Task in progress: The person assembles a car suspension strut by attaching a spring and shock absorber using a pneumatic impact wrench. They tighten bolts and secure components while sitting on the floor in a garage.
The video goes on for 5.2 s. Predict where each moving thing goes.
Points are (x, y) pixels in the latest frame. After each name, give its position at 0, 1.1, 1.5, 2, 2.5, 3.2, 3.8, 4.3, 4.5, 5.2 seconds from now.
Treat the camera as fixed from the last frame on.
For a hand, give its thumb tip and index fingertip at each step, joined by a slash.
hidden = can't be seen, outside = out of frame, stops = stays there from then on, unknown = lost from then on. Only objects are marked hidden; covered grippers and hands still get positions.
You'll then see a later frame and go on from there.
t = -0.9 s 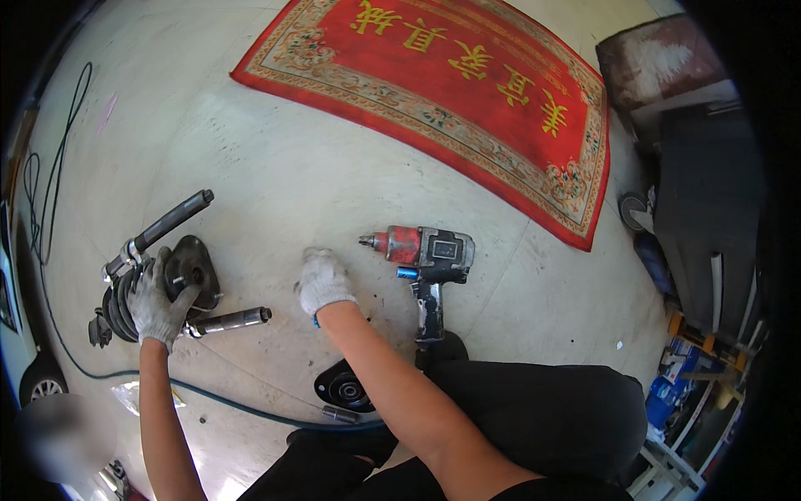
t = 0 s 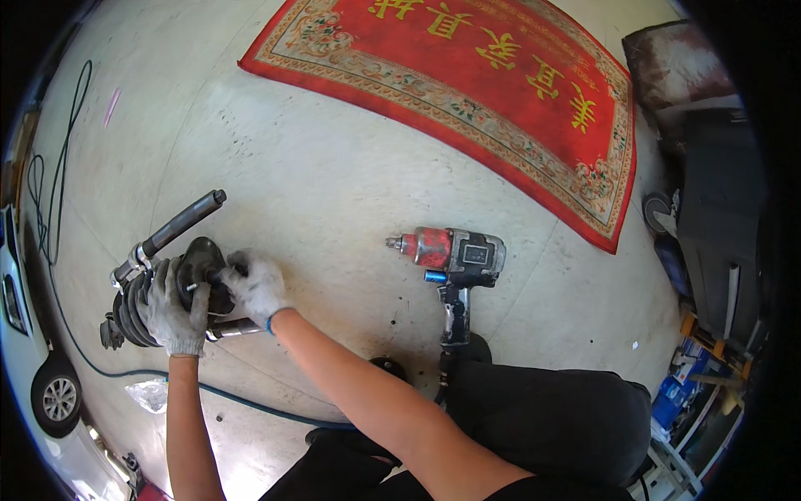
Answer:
red and grey pneumatic impact wrench: (456, 256) (456, 256) (456, 256) (456, 256) (458, 248) (441, 236) (302, 243) (298, 250) (292, 248) (286, 241)
left hand: (198, 287)/(172, 258) (204, 310)/(174, 270) (209, 310)/(175, 271) (209, 305)/(175, 260) (203, 307)/(170, 271) (196, 284)/(150, 259) (198, 295)/(159, 266) (198, 299)/(162, 269) (196, 301)/(161, 270) (198, 295)/(156, 263)
right hand: (222, 267)/(229, 267) (225, 256)/(237, 267) (228, 254)/(240, 266) (331, 269)/(344, 246) (493, 275)/(483, 273) (423, 268)/(414, 271) (302, 292)/(306, 298) (295, 306)/(302, 304) (289, 293)/(296, 302) (290, 279)/(284, 290)

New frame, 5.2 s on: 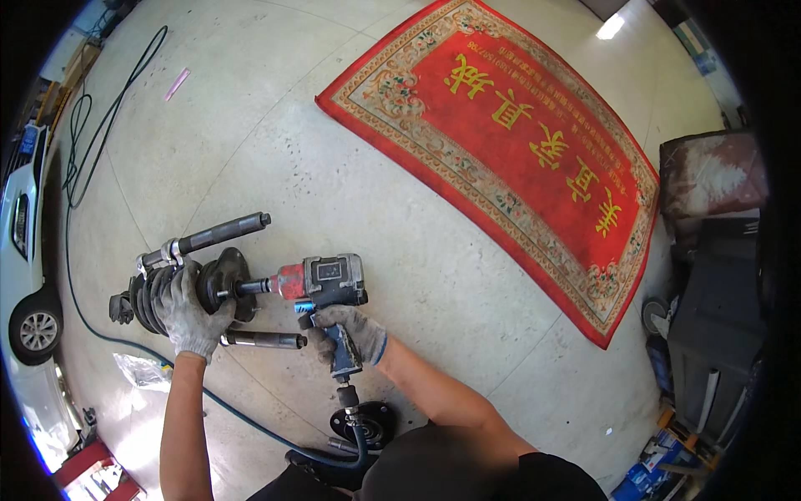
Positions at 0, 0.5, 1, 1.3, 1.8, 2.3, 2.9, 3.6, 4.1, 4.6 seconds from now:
red and grey pneumatic impact wrench: (322, 283) (325, 284) (363, 290) (418, 303) (415, 314) stops
deep impact socket: (252, 287) (254, 288) (288, 285) (340, 285) hidden hidden (341, 293) stops
black triangular strut top mount: (233, 284) (234, 286) (235, 285) (232, 286) (236, 283) (250, 276) (328, 245) (348, 227) stops
left hand: (225, 304)/(191, 262) (222, 305)/(193, 267) (221, 306)/(195, 266) (220, 310)/(194, 269) (171, 280)/(159, 272) (177, 273)/(174, 270) (175, 271)/(171, 268) (165, 272)/(159, 265) stops
right hand: (317, 316)/(309, 325) (321, 321)/(309, 326) (360, 329)/(338, 330) (406, 336)/(393, 340) (262, 331)/(258, 270) (241, 293)/(243, 247) (347, 250)/(349, 217) (236, 303)/(243, 268) (230, 290)/(238, 265) (223, 297)/(228, 272)

